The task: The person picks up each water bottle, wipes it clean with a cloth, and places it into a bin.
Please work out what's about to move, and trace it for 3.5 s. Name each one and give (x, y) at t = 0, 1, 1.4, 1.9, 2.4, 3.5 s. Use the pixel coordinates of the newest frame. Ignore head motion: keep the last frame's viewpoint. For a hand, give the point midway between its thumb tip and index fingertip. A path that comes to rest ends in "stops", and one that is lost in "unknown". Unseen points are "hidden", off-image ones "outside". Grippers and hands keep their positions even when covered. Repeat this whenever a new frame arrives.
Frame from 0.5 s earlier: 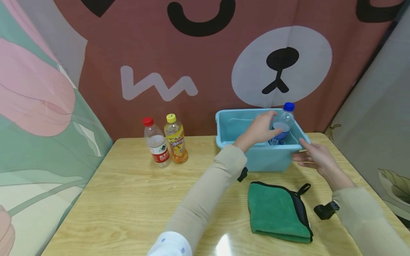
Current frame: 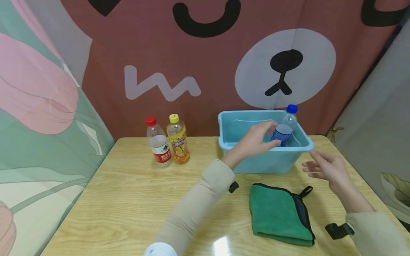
left hand: (282, 133) (247, 161) (235, 167) (216, 171) (203, 171) (177, 159)
right hand: (314, 151) (292, 171) (282, 183) (268, 201) (261, 215) (264, 211)

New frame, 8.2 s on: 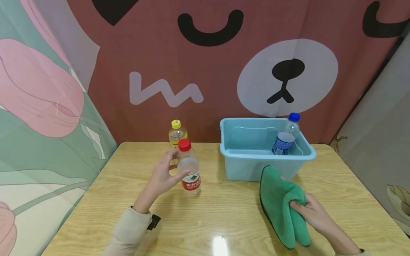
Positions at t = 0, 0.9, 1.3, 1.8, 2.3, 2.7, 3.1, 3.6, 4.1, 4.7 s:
clear bottle with red cap: (189, 169) (212, 180) (222, 187) (230, 189) stops
green cloth with black trim: hidden (274, 197) (266, 194) (254, 192) (250, 192) (246, 191) (245, 191) (248, 192) (247, 194) (248, 203)
left hand: (186, 161) (211, 174) (222, 179) (231, 182) stops

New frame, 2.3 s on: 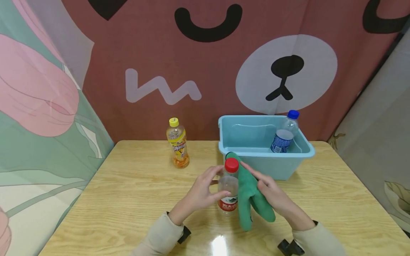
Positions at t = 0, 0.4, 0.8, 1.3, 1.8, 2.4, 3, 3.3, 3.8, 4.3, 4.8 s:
green cloth with black trim: (250, 191) (246, 190) (244, 190) (247, 191) (246, 193) (247, 202) (252, 202) (255, 195) (255, 189) (253, 189) (251, 192)
right hand: (250, 171) (240, 173) (236, 174) (238, 177) (237, 179) (237, 186) (244, 186) (249, 181) (248, 174) (243, 175) (237, 177)

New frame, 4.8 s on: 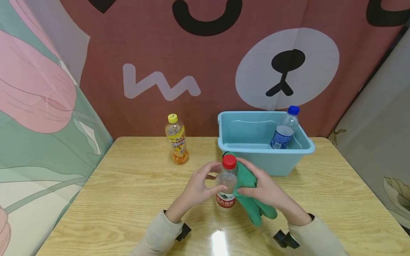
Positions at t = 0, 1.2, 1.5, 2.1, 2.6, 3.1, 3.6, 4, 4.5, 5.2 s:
green cloth with black trim: (250, 189) (246, 198) (247, 200) (253, 196) (255, 190) (254, 187) (249, 189) (246, 191) (247, 194) (247, 198)
right hand: (237, 174) (234, 181) (235, 184) (242, 180) (245, 175) (243, 172) (234, 173) (231, 174) (231, 176) (232, 180)

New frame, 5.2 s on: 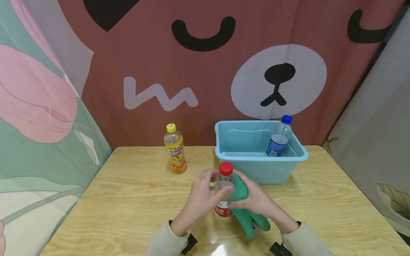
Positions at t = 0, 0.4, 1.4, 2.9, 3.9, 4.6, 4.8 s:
green cloth with black trim: (244, 203) (245, 208) (253, 201) (250, 199) (249, 207) (254, 206) (255, 201)
right hand: (230, 186) (230, 191) (241, 184) (233, 182) (234, 190) (239, 188) (241, 185)

